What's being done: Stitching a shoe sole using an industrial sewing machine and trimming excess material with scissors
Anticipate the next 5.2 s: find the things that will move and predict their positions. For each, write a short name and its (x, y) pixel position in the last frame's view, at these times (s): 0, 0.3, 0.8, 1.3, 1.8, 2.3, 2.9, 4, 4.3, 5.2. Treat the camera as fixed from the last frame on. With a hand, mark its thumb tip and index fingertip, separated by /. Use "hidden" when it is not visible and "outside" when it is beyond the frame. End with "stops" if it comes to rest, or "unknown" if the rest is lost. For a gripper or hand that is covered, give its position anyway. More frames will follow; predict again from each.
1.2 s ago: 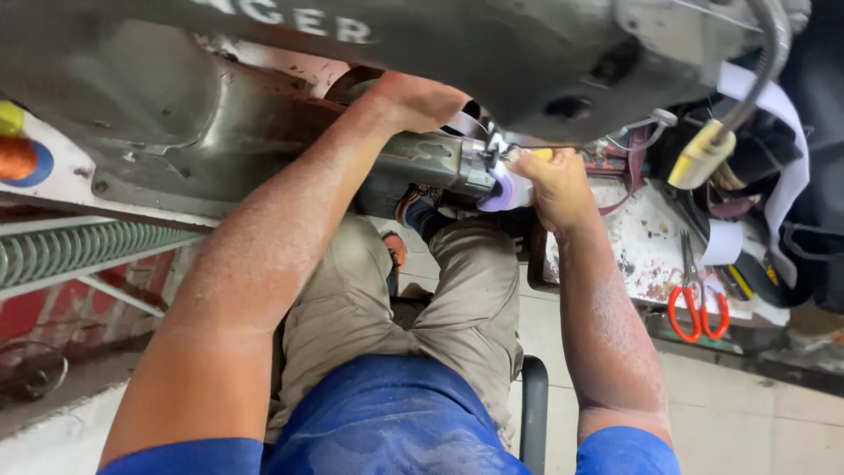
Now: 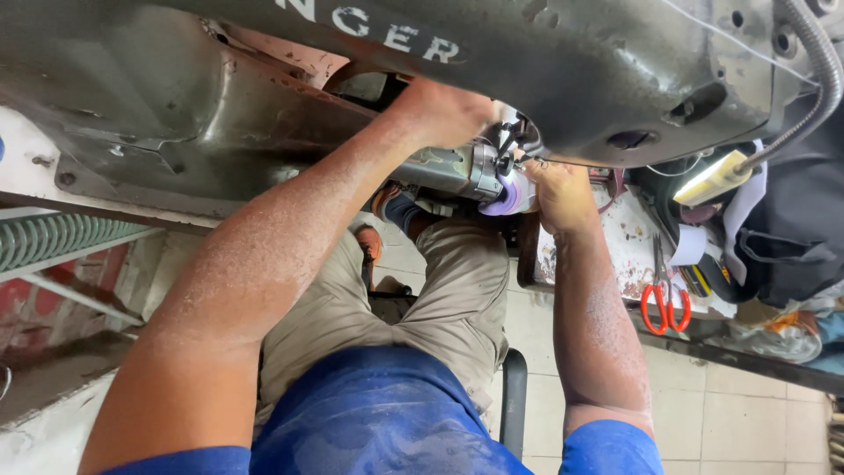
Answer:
left hand: (477, 129)/(474, 136) (456, 129)/(450, 145) (494, 122)/(458, 128) (505, 127)/(508, 143) (491, 134)/(496, 147) (480, 140)/(484, 150) (468, 147)/(470, 155) (446, 139)/(449, 153) (468, 140)/(459, 141) (495, 142)/(466, 154)
right hand: (523, 160)/(518, 150) (510, 156)/(512, 174) (515, 159)/(519, 163) (507, 146)/(516, 133) (511, 138)/(515, 139) (505, 150)/(508, 145) (509, 152)/(509, 155) (506, 166)/(556, 205) (505, 166)/(513, 146) (521, 171)/(520, 137)

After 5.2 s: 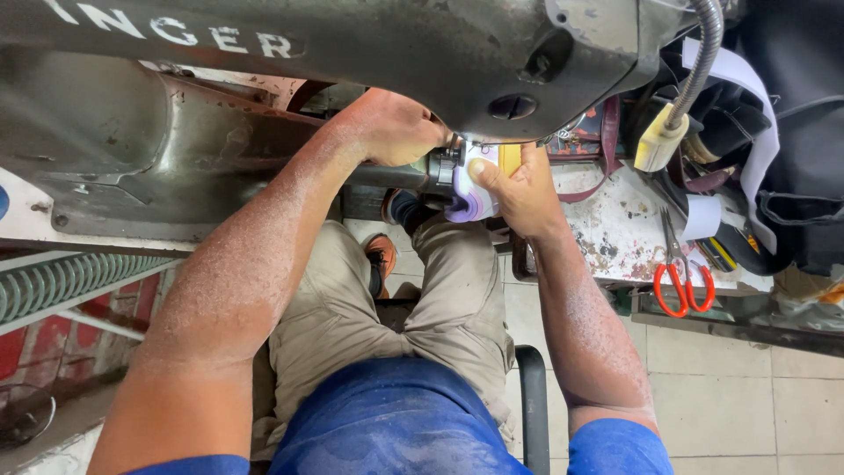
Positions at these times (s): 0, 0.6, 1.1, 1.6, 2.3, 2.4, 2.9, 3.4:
left hand: (449, 133)/(416, 149) (459, 137)/(428, 161) (440, 136)/(418, 149) (440, 138)/(415, 148) (436, 138)/(401, 141) (434, 138)/(403, 138) (429, 140)/(410, 137) (440, 136)/(411, 139)
right hand: (471, 158)/(472, 124) (474, 162)/(483, 121) (473, 167)/(482, 127) (472, 169)/(486, 126) (473, 177)/(494, 130) (472, 177)/(493, 130) (501, 154)/(483, 146) (467, 154)/(491, 116)

